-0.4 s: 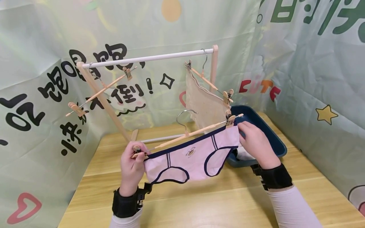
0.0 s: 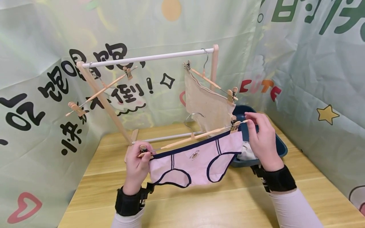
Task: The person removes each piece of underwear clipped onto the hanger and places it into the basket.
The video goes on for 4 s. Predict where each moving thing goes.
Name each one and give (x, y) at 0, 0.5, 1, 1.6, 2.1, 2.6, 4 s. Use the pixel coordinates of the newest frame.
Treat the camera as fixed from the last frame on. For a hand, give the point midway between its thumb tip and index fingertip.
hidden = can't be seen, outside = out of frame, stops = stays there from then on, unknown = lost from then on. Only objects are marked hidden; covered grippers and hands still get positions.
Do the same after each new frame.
pink underwear with navy trim: (196, 160) (197, 162) (199, 163) (201, 164) (203, 164) (205, 166) (208, 169)
wooden clip hanger: (193, 138) (197, 141) (199, 142) (198, 143) (197, 145) (194, 147) (191, 153)
left hand: (153, 152) (157, 153) (161, 152) (163, 152) (164, 156) (166, 156) (193, 154)
right hand: (250, 116) (244, 119) (239, 128) (240, 129) (236, 131) (234, 134) (226, 144)

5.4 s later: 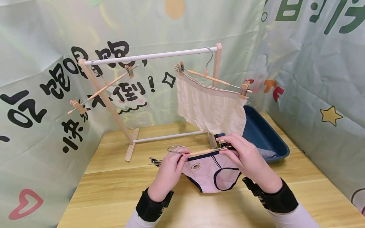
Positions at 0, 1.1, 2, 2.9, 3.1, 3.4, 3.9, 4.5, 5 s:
pink underwear with navy trim: (208, 171) (206, 172) (199, 181) (196, 183) (196, 184) (197, 184) (197, 184) (197, 182) (196, 181)
wooden clip hanger: (192, 155) (191, 154) (191, 154) (193, 156) (194, 157) (195, 160) (197, 161) (200, 159) (205, 155)
left hand: (193, 155) (193, 155) (193, 155) (196, 156) (197, 156) (197, 157) (200, 158) (193, 156) (173, 147)
right hand: (223, 147) (222, 148) (223, 148) (205, 164) (198, 166) (197, 165) (199, 163) (204, 161) (210, 156)

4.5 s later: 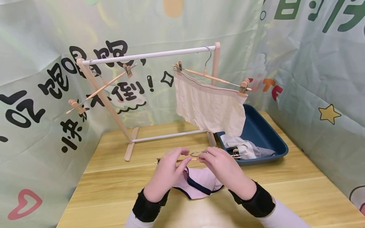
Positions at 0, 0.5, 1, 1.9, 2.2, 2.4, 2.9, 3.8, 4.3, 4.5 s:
wooden clip hanger: (199, 158) (205, 154) (206, 152) (207, 153) stops
left hand: (192, 155) (172, 146) (174, 152) (176, 148) (177, 148) (177, 147) (178, 146) stops
right hand: (203, 160) (209, 155) (212, 154) stops

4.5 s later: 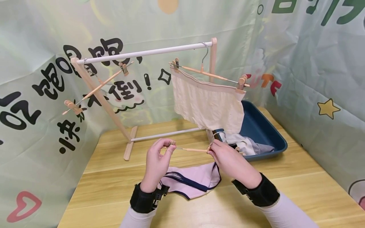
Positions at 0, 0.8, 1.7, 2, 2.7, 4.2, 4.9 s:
wooden clip hanger: (208, 151) (208, 149) (206, 148) (205, 147) (202, 145) (178, 126) (159, 119)
left hand: (179, 145) (177, 144) (176, 145) (175, 145) (169, 143) (137, 138) (117, 140)
right hand: (212, 153) (212, 151) (211, 150) (210, 149) (208, 146) (205, 152) (201, 155)

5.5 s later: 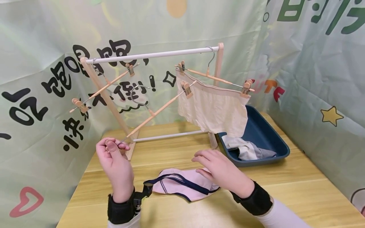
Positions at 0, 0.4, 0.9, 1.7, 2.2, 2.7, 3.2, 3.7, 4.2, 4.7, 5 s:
pink underwear with navy trim: (187, 184) (187, 184) (187, 184) (187, 184) (176, 182) (175, 181) (176, 181) (178, 177) (181, 161) (192, 146) (201, 139)
wooden clip hanger: (154, 115) (148, 113) (142, 112) (137, 111) stops
left hand: (112, 140) (107, 141) (103, 142) (100, 142) stops
right hand: (197, 167) (191, 179) (187, 189) (184, 193) (184, 191) (186, 190) (190, 187) (188, 179) (195, 163) (208, 149) (216, 142)

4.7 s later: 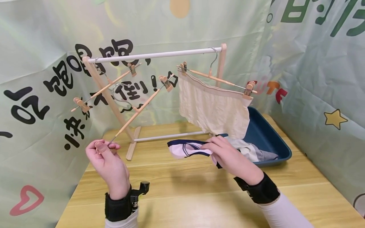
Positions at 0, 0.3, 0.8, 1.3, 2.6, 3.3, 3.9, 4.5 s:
pink underwear with navy trim: (194, 149) (203, 141) (214, 132) (224, 128) (245, 126) (246, 131) (247, 136) (251, 142)
right hand: (209, 151) (218, 144) (228, 135) (240, 130) (260, 126) (262, 130) (262, 134) (261, 140)

